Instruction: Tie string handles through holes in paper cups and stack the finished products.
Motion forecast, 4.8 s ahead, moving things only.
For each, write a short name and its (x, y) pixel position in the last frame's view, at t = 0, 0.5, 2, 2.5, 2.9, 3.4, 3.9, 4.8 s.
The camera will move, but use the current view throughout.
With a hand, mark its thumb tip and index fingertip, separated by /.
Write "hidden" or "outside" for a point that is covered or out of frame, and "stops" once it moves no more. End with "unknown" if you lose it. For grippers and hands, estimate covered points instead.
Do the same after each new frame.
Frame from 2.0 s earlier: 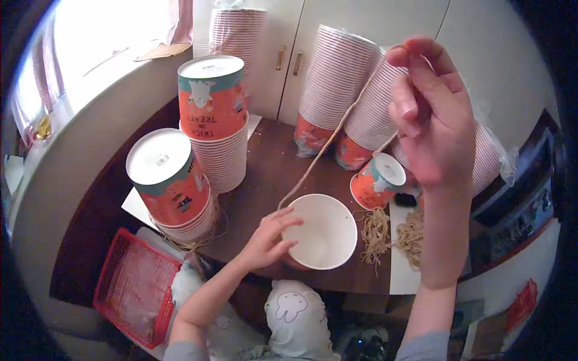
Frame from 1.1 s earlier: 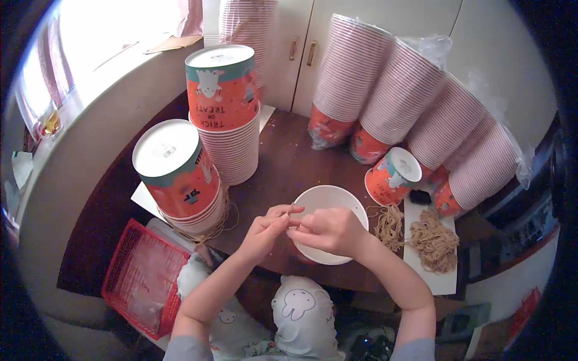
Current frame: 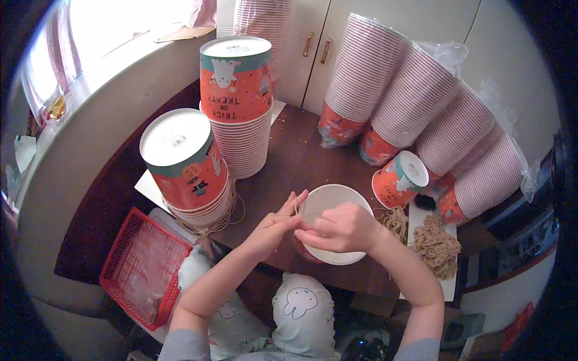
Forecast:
length of jute twine: (297, 212) (298, 215) (313, 237) (313, 237) (314, 239) (307, 242) (291, 239) (315, 228)
left hand: (297, 217)/(313, 217) (297, 214)/(310, 220) (303, 246)/(303, 238) (307, 249)/(304, 241) (309, 249)/(307, 243) (297, 246)/(295, 243) (266, 206)/(266, 207) (311, 221)/(308, 218)
right hand: (318, 233)/(303, 233) (312, 234)/(305, 233) (318, 238)/(314, 231) (318, 240)/(315, 230) (318, 242)/(316, 230) (327, 250)/(319, 232) (313, 251)/(309, 242) (334, 225)/(323, 223)

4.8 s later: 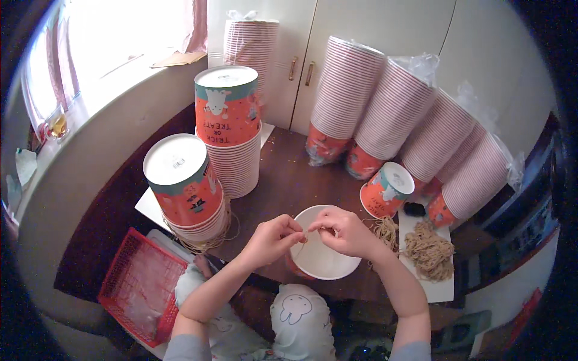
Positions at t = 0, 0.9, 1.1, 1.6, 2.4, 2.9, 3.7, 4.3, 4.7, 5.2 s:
length of jute twine: (304, 238) (308, 232) (302, 234) (301, 239) (306, 240) (303, 248) (298, 245) (291, 251) (296, 246) (298, 248)
left hand: (300, 233)/(298, 231) (297, 232)/(301, 226) (290, 224)/(289, 205) (297, 234)/(296, 220) (302, 244)/(302, 243) (296, 239)/(296, 243) (295, 237)/(289, 237) (283, 253)/(285, 250) (287, 248)/(291, 241) (293, 251)/(293, 245)
right hand: (322, 235)/(311, 233) (318, 236)/(315, 231) (312, 239)/(311, 229) (300, 231)/(295, 232) (313, 219)/(310, 212) (310, 253)/(314, 251) (299, 250)/(302, 246) (299, 252)/(302, 247) (303, 247)/(301, 244) (302, 247)/(301, 244)

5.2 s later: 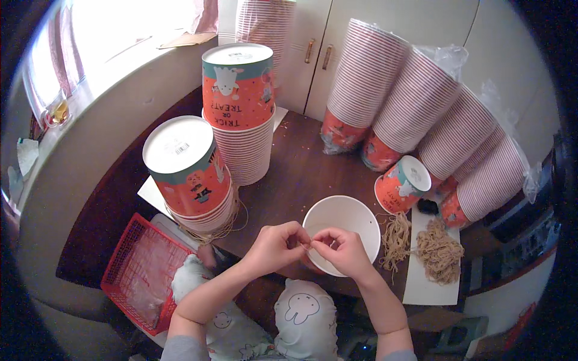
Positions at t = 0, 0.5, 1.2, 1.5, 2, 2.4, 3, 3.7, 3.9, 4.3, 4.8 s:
left hand: (305, 247)/(305, 241) (306, 244)/(306, 236) (304, 243)/(302, 234) (306, 247)/(304, 236) (306, 245)/(304, 234) (305, 241)/(300, 225) (299, 236)/(298, 226) (312, 248)/(313, 244) (313, 248)/(314, 243) (310, 243)/(308, 239) (304, 244)/(304, 240)
right hand: (314, 244)/(313, 240) (313, 248)/(315, 236) (315, 254)/(318, 238) (313, 252)/(316, 240) (317, 248)/(318, 242) (317, 245)/(316, 240) (322, 245)/(321, 242) (319, 252)/(321, 247) (320, 252)/(321, 247) (322, 253)/(323, 250) (327, 256)/(328, 255)

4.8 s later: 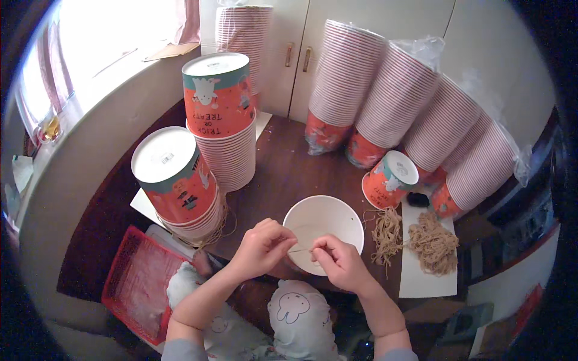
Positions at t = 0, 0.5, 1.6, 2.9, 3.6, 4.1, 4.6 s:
orange paper bucket with white interior: (323, 236) (318, 236) (278, 246) (269, 243) (338, 247) stops
length of jute twine: (303, 250) (282, 286) (270, 317) (353, 289) (349, 271) (337, 274) (331, 245)
left hand: (289, 243)/(288, 240) (263, 283)/(266, 284) (273, 301)/(275, 301) (244, 220)/(238, 200) (310, 269)/(307, 248) (329, 278)/(331, 281) (308, 268)/(309, 265)
right hand: (312, 254)/(313, 253) (277, 319)/(281, 317) outside (462, 287)/(461, 268) (384, 226)/(379, 223) (367, 231)/(364, 230) (347, 252)/(347, 245)

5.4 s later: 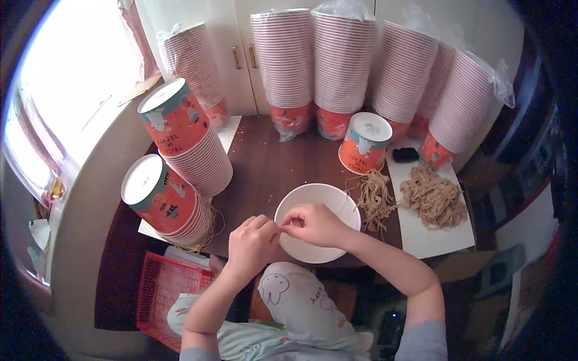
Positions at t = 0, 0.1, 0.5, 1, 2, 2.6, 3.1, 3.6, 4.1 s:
length of jute twine: (282, 227) (281, 229) (285, 229) (281, 231) (269, 235) (288, 220) (289, 219) (284, 232) (282, 234)
left hand: (276, 232)/(274, 233) (275, 234)/(272, 234) (266, 238)/(264, 231) (272, 240)/(271, 233) (237, 218)/(234, 220) (285, 224)/(287, 225) (277, 226)/(278, 226) (277, 235)/(272, 231) (272, 233)/(266, 226)
right hand: (285, 227)/(286, 224) (286, 230)/(285, 225) (289, 231)/(289, 228) (287, 232)/(287, 230) (296, 225)/(291, 218) (299, 220)/(294, 217) (302, 222)/(304, 220) (284, 243)/(286, 235) (288, 236)/(289, 234)

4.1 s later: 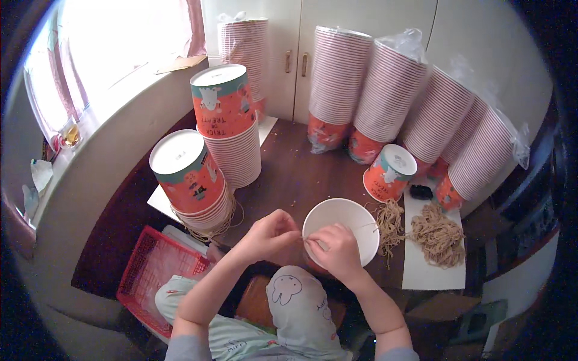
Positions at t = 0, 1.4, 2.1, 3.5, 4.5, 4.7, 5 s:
left hand: (296, 236)/(291, 228) (305, 242)/(305, 234) (293, 233)/(291, 224) (298, 234)/(297, 231) (303, 242)/(306, 242) (302, 244)/(306, 247) (304, 244)/(306, 247)
right hand: (311, 242)/(313, 240) (312, 238)/(315, 236) (314, 240)/(316, 238) (310, 245)/(314, 243) (313, 243)/(315, 240) (313, 243)/(315, 242) (313, 242)/(313, 224)

